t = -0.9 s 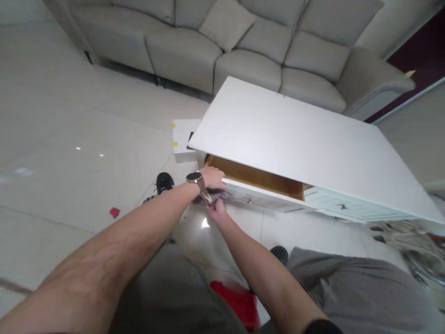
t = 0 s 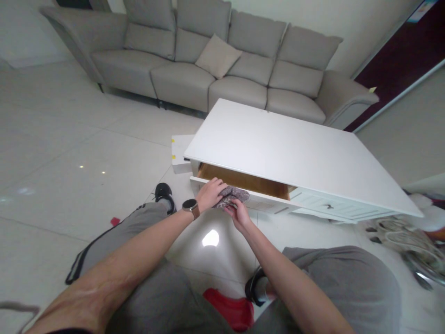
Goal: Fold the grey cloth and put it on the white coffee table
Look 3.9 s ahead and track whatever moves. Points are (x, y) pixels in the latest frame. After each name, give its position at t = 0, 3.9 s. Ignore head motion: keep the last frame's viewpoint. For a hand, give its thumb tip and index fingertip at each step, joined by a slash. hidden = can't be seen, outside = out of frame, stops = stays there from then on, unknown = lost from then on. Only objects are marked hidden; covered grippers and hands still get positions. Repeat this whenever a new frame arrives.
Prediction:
grey patterned cloth: (232, 196) (205, 187)
left hand: (222, 195)/(227, 192) (203, 180)/(198, 175)
right hand: (231, 200)/(233, 198) (269, 199)/(271, 193)

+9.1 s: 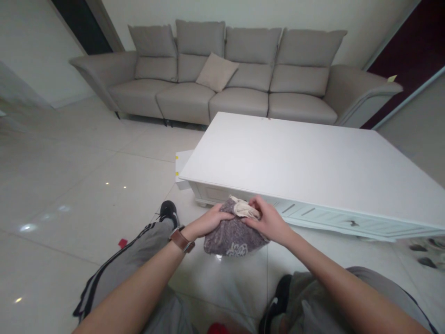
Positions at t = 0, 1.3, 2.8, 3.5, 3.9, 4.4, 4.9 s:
grey patterned cloth: (235, 232) (235, 222) (231, 230) (234, 234) (234, 236) (232, 233) (234, 226)
left hand: (236, 217)/(239, 209) (209, 187)/(230, 196) (230, 219)/(237, 207) (246, 218)/(245, 207) (247, 225)/(247, 211) (243, 225)/(245, 211) (239, 212)/(240, 205)
right hand: (244, 220)/(248, 209) (253, 208)/(250, 203) (247, 227)/(255, 226) (245, 222)/(244, 222) (245, 224)/(245, 224) (248, 219)/(260, 220) (244, 232)/(249, 231)

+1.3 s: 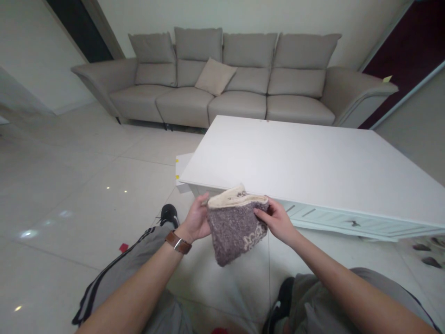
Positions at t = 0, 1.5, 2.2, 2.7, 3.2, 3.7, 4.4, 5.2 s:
grey patterned cloth: (236, 225) (233, 233) (235, 237) (235, 238) (233, 236) (235, 228) (241, 249) (249, 232)
left hand: (209, 191)/(231, 199) (231, 221)/(238, 209) (247, 220)/(246, 210) (248, 227)/(248, 213) (244, 228)/(246, 214) (240, 214)/(241, 208) (246, 227)/(252, 225) (238, 223)/(246, 222)
right hand: (253, 210)/(250, 205) (248, 229)/(256, 228) (246, 225)/(245, 224) (246, 226)/(246, 226) (249, 221)/(261, 222) (246, 234)/(250, 233) (242, 224)/(246, 223) (253, 222)/(251, 218)

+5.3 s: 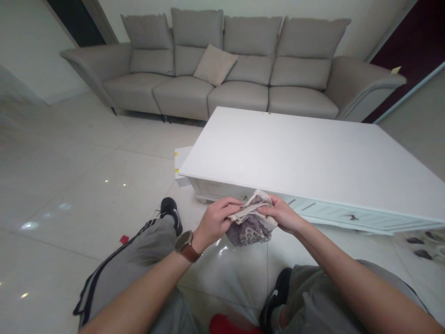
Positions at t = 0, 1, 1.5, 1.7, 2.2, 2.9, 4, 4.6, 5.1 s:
grey patterned cloth: (250, 222) (245, 243) (256, 223) (251, 228) (250, 235) (258, 247) (250, 229) (246, 223) (250, 223)
left hand: (236, 213)/(246, 213) (244, 225)/(250, 224) (247, 226)/(250, 229) (248, 224)/(250, 227) (245, 218)/(250, 221) (257, 246)/(253, 251) (241, 220)/(242, 216) (235, 226)/(255, 227) (243, 222)/(251, 224)
right hand: (256, 211)/(251, 207) (245, 228)/(247, 225) (252, 211)/(253, 211) (249, 217)/(247, 219) (257, 200)/(246, 213) (243, 230)/(239, 228) (250, 216)/(249, 209) (249, 212)/(250, 212) (253, 212)/(249, 212)

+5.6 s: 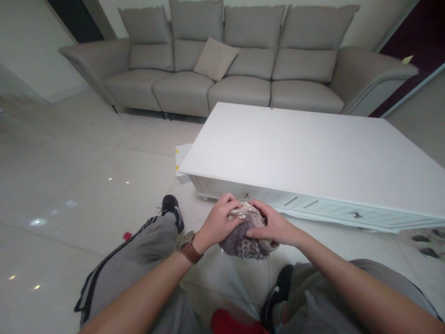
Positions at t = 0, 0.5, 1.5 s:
grey patterned cloth: (245, 234) (254, 201) (287, 167)
left hand: (246, 217)/(244, 214) (226, 194)/(231, 191) (228, 184)/(226, 180)
right hand: (247, 229)/(243, 212) (272, 197)/(267, 184) (297, 167)/(306, 162)

